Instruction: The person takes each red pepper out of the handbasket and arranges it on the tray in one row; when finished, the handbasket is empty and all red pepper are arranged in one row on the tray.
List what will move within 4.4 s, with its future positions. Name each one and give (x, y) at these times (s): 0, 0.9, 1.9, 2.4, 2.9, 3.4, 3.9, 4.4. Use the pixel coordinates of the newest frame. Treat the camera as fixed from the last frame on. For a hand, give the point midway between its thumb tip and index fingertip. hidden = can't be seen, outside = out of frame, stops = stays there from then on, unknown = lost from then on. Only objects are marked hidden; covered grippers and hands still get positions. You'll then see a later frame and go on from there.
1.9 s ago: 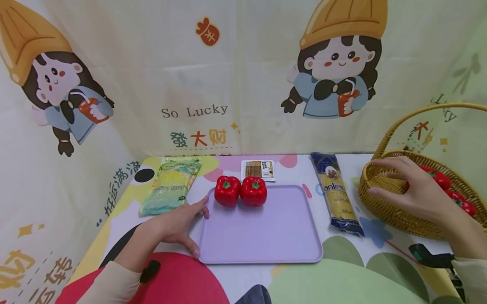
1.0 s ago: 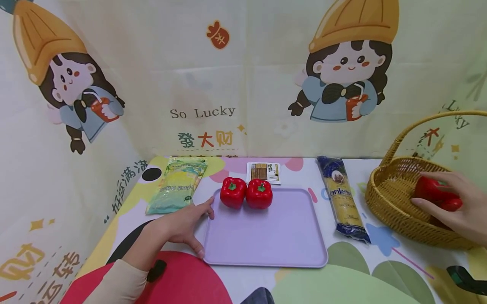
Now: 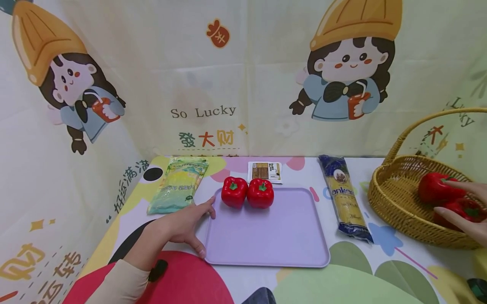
red bell pepper: (460, 213) (461, 213) (450, 210) (445, 209) (456, 206) (456, 194) (430, 187) (397, 185)

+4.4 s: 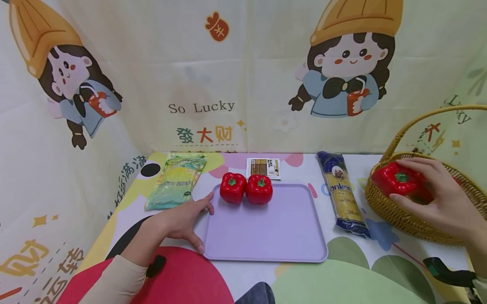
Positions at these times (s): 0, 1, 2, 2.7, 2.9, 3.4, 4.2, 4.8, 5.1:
red bell pepper: (398, 180) (351, 182) (316, 188) (302, 191) (300, 191) (294, 192) (287, 193) (286, 192) (284, 191)
right hand: (399, 183) (353, 187) (317, 193) (302, 194) (299, 195) (293, 196) (288, 196) (286, 194) (286, 192)

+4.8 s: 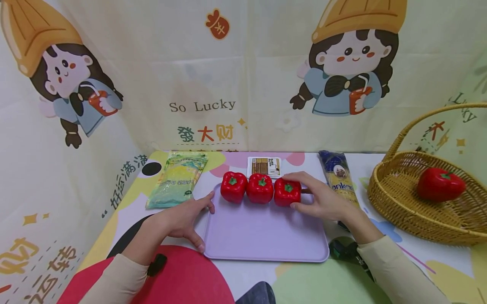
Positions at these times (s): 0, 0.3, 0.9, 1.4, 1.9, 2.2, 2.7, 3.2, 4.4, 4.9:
right hand: (287, 194) (287, 192) (287, 190) (288, 191) (288, 190) (286, 190) (288, 190) (297, 187) (324, 191) (349, 190)

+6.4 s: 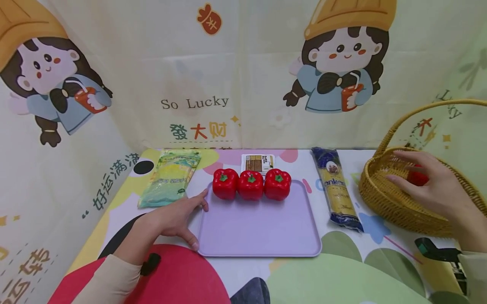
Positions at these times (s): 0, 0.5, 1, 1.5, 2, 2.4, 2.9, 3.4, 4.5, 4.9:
red bell pepper: (419, 177) (419, 177) (424, 175) (420, 175) (420, 175) (421, 179) (418, 179) (424, 177) (404, 177) (389, 178)
right hand: (394, 168) (406, 165) (412, 166) (423, 165) (429, 167) (428, 172) (419, 176) (423, 173) (401, 175) (385, 178)

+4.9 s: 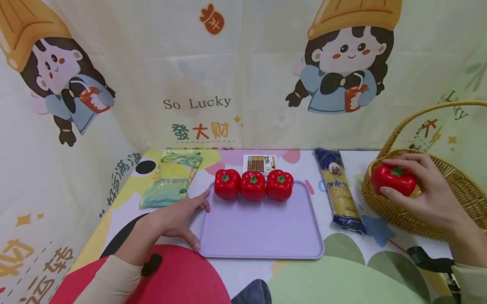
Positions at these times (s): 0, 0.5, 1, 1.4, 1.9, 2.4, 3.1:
red bell pepper: (393, 180) (366, 182) (342, 181) (326, 187) (314, 193) (309, 194) (307, 192)
right hand: (389, 180) (362, 182) (337, 181) (322, 187) (310, 194) (305, 197) (304, 193)

